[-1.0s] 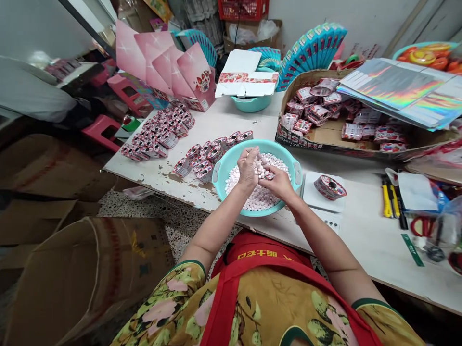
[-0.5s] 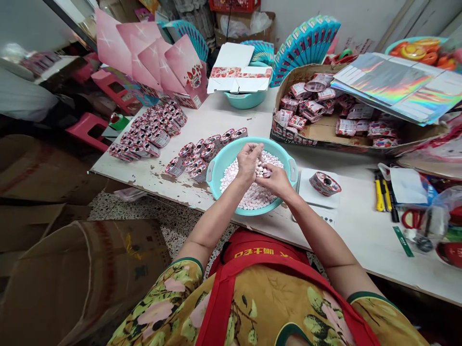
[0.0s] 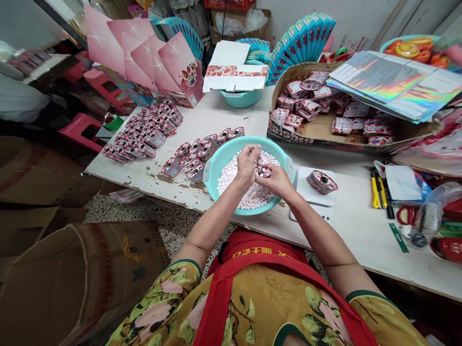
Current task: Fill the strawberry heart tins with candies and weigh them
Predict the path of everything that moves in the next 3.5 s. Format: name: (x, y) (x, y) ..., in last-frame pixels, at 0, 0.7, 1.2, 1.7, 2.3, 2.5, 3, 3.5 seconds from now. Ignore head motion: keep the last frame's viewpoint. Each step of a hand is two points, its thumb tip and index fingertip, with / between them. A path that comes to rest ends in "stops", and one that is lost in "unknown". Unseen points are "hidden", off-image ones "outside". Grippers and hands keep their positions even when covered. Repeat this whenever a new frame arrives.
strawberry heart tin: (263, 170) (269, 174) (371, 207) (385, 220) (380, 227) stops
handful of pale pink candies: (258, 163) (239, 152) hidden hidden hidden hidden hidden hidden
left hand: (264, 140)/(258, 150) (242, 140)/(242, 146) (322, 173)/(318, 175) (337, 168)/(326, 168) (322, 168)/(315, 173) (324, 179)/(322, 180) (322, 185)/(327, 184) (322, 180)/(328, 182)
right hand: (256, 178)/(257, 172) (261, 179)/(263, 169) (356, 201)/(364, 193) (381, 215)/(389, 209) (375, 223)/(384, 217) (373, 222)/(381, 218) stops

